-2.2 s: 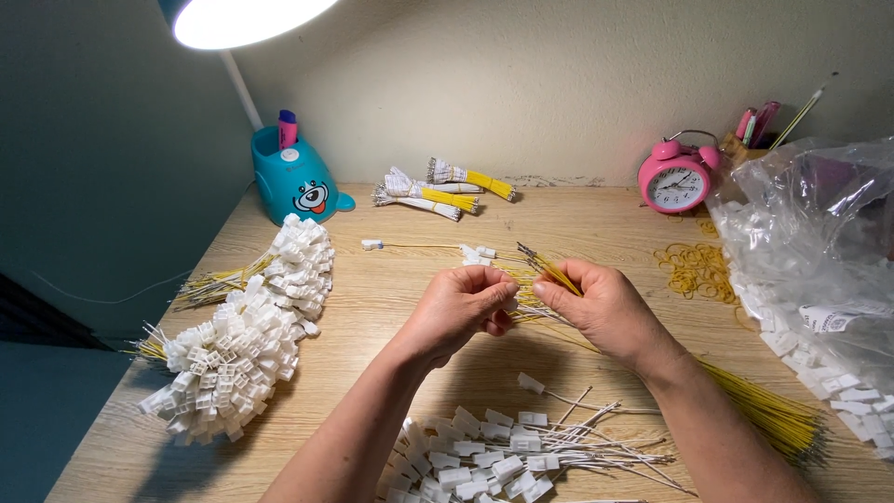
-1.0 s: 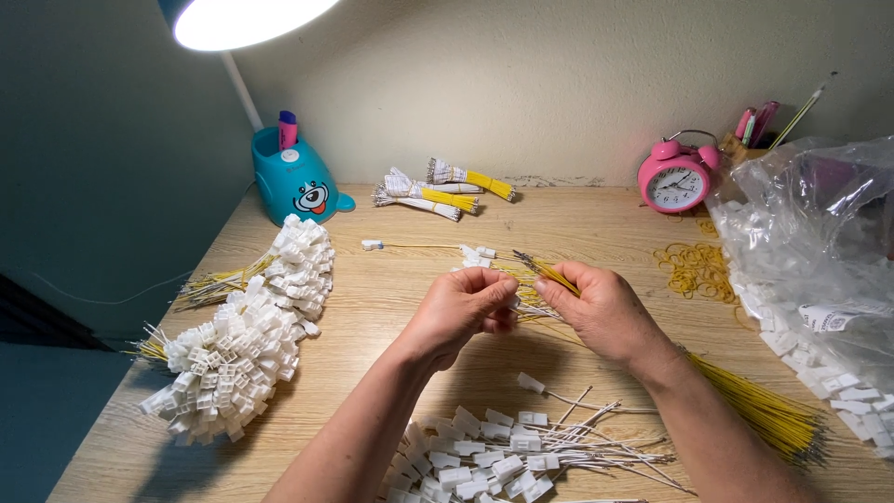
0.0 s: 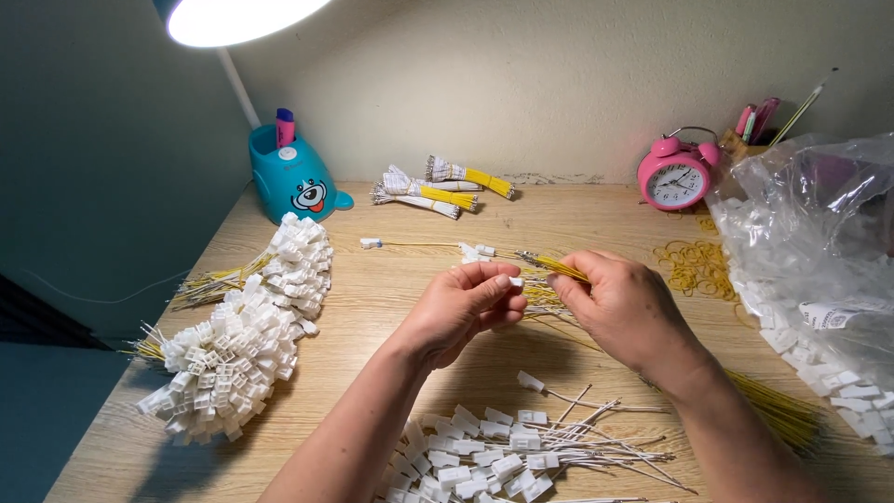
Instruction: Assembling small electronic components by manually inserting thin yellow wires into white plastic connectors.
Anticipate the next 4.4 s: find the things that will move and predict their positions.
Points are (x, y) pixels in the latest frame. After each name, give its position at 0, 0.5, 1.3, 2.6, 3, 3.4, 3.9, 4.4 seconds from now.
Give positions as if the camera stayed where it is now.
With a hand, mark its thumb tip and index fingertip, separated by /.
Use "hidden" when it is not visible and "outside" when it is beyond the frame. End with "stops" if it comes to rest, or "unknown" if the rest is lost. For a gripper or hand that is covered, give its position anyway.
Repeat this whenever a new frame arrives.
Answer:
small bunch of yellow wires: (556, 267) (555, 270) (554, 272) (542, 271) (634, 214) (624, 205) (555, 262) (548, 278)
white connector with wire: (514, 282) (517, 283) (520, 289) (520, 288) (494, 272) hidden hidden hidden
white connector with wire: (531, 380) (531, 380) (531, 380) (531, 380) (531, 380) (531, 380) (533, 378) (509, 293)
left hand: (509, 277)/(517, 274) (508, 272)/(520, 278) (513, 273)/(523, 285) (517, 274)/(520, 287) (494, 265)/(497, 270) (530, 329)/(528, 304) (536, 382)/(536, 374) (520, 273)/(521, 276)
right hand: (561, 281)/(558, 282) (559, 286)/(562, 293) (557, 288)/(556, 293) (539, 288)/(541, 297) (613, 224)/(600, 229) (614, 224)/(602, 242) (555, 270)/(557, 295) (542, 291)/(547, 307)

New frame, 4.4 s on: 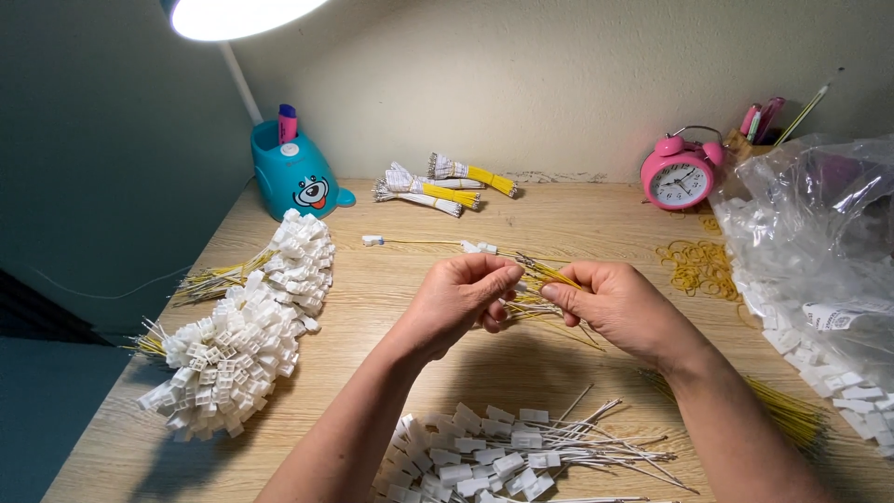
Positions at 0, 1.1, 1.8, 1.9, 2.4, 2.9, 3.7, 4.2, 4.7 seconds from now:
small bunch of yellow wires: (550, 275) (557, 262) (561, 259) (560, 259) (560, 264) (559, 264) (548, 270) (548, 267) (617, 212)
white connector with wire: (511, 289) (520, 288) (513, 281) (514, 280) (517, 280) (519, 281) (524, 285) (524, 282) (533, 296)
left hand: (522, 270)/(523, 273) (522, 274)/(522, 283) (509, 263)/(513, 274) (508, 264)/(514, 274) (510, 272)/(516, 274) (510, 272)/(516, 272) (516, 279)/(519, 276) (520, 277)/(522, 271) (485, 265)/(487, 259)
right hand: (544, 288)/(548, 304) (540, 281)/(541, 283) (554, 277)/(555, 291) (556, 276)/(556, 291) (558, 281)/(560, 295) (556, 283)/(557, 296) (546, 284)/(546, 292) (550, 278)/(542, 288) (603, 228)/(589, 234)

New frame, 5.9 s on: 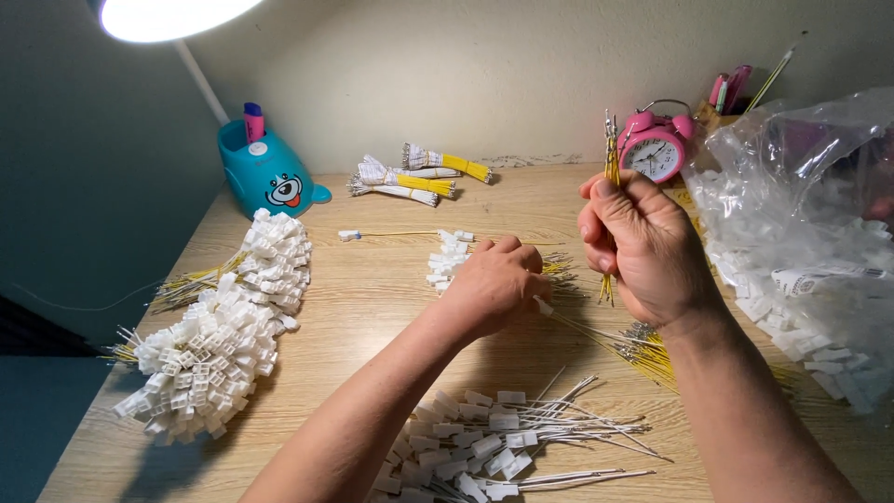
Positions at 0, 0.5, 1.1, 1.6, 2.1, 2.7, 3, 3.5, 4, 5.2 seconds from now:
small bunch of yellow wires: (612, 163) (609, 166) (609, 167) (536, 225) (507, 262) (519, 267) (528, 264) (533, 259) (522, 258) (533, 264)
white connector with wire: (542, 305) (542, 304) (545, 302) (471, 241) hidden hidden hidden hidden hidden hidden
white connector with wire: (511, 397) (511, 397) (511, 397) (511, 397) (511, 397) (511, 397) (513, 396) (512, 375) (484, 271) (484, 280)
left hand: (537, 307)/(540, 300) (543, 300)/(541, 292) (546, 309)/(544, 295) (468, 247)/(469, 242) (493, 259)/(493, 261) (496, 312)/(493, 297) (511, 400)/(511, 381) (511, 376)/(512, 367) (476, 269)/(481, 261) (476, 276)/(484, 268)
right hand: (601, 178)/(583, 192) (597, 179)/(579, 193) (597, 179)/(579, 193) (528, 237)/(529, 252) (499, 276)/(502, 287) (511, 281)/(515, 285) (521, 276)/(523, 282) (524, 272)/(526, 284) (521, 280)/(517, 284) (528, 285)/(526, 286)

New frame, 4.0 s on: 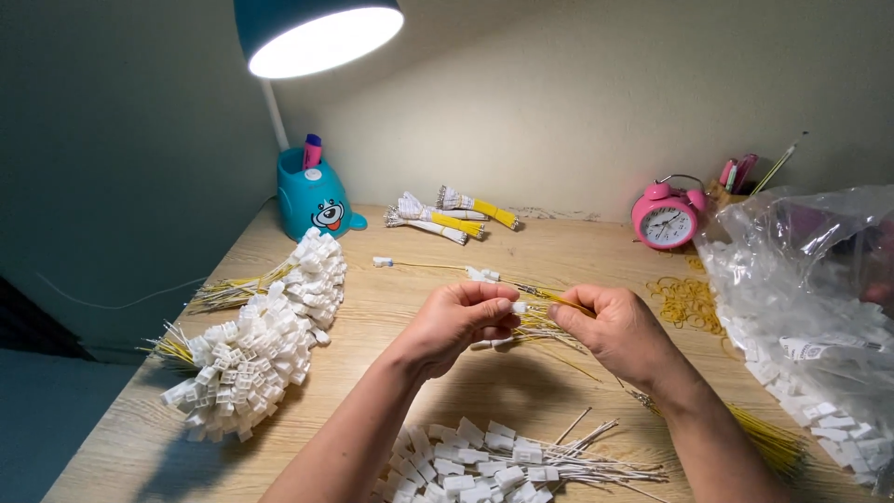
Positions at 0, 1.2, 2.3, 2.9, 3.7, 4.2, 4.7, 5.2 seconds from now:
small bunch of yellow wires: (556, 298) (565, 305) (550, 313) (565, 282) (591, 267) (580, 275) stops
left hand: (509, 304)/(513, 297) (509, 311)/(515, 304) (518, 317)/(520, 311) (510, 297)/(512, 286) (504, 451)/(510, 418) (526, 460)/(524, 447) (501, 459)/(500, 434) (534, 468)/(531, 452)
right hand: (554, 318)/(549, 322) (559, 324)/(557, 325) (547, 328)/(544, 331) (559, 283)/(553, 309) (587, 284)/(587, 292) (577, 290)/(579, 301) stops

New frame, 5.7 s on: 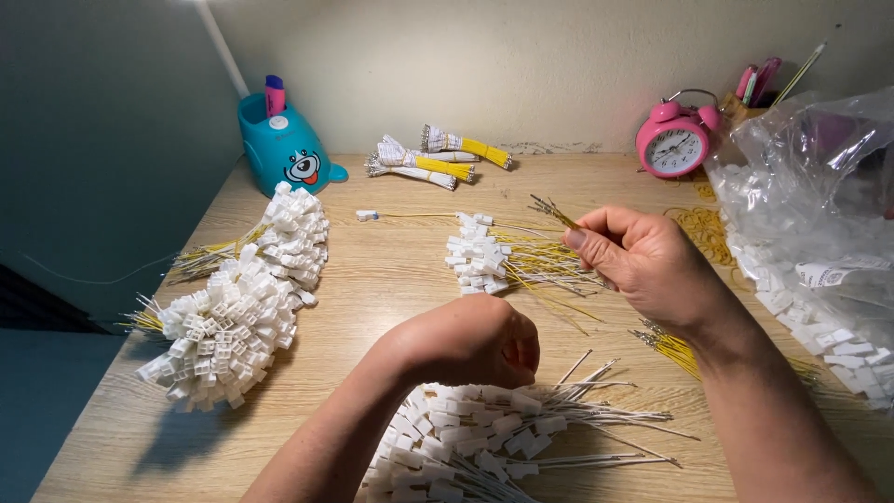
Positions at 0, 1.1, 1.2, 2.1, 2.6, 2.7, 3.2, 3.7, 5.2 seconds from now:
small bunch of yellow wires: (566, 221) (551, 248) (546, 249) (540, 256) (540, 258) (539, 253) (553, 236) (552, 247) (558, 254)
white connector with wire: (528, 377) (518, 294) (523, 277) (523, 266) (521, 270) (521, 267) (513, 262) (510, 263) (521, 268)
left hand: (524, 379)/(529, 370) (531, 305)/(527, 287) (532, 282)/(527, 266) (527, 259)/(526, 256) (529, 256)/(525, 258) (528, 255)/(526, 258) (513, 259)/(519, 251) (509, 266)/(515, 246) (514, 256)/(523, 257)
right hand: (569, 231)/(568, 245) (558, 259)/(556, 266) (555, 262)/(555, 271) (545, 274)/(545, 272) (531, 272)/(536, 269) (534, 261)/(539, 268) (557, 255)/(557, 258) (556, 267)/(560, 276) (560, 268)/(562, 278)

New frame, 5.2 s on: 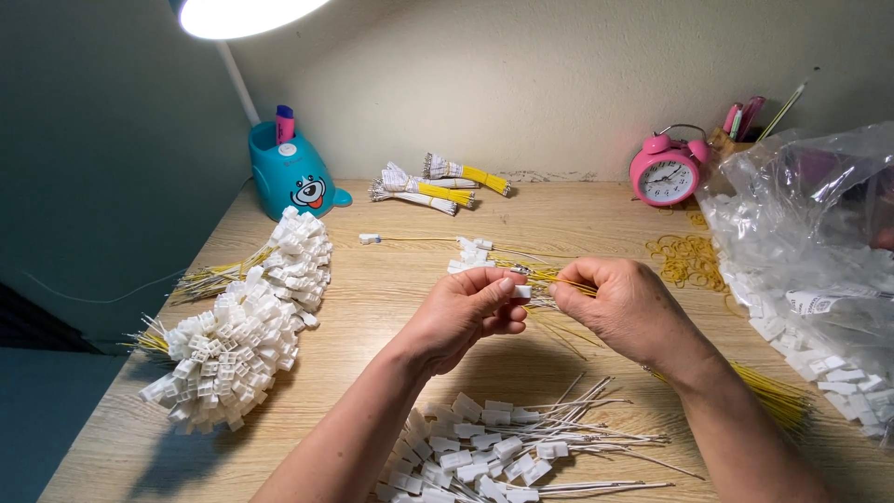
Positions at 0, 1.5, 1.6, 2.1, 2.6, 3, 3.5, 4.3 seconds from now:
small bunch of yellow wires: (556, 279) (587, 222) (598, 222) (524, 302) (522, 316) (523, 324) (560, 293) (553, 302)
white connector with wire: (520, 292) (490, 265) (485, 261) hidden hidden hidden hidden hidden
left hand: (514, 280)/(522, 281) (485, 262)/(490, 257) (480, 263)/(484, 258) (491, 245)/(522, 242) (514, 322)/(514, 309) (520, 325)/(520, 315) (506, 429)/(498, 406) (495, 433)/(502, 411)
right hand: (558, 293)/(560, 303) (584, 241)/(583, 236) (592, 244)/(586, 235) (531, 307)/(529, 322) (527, 328)/(518, 331) (523, 332)/(515, 336) (564, 293)/(559, 310) (554, 303)/(549, 317)

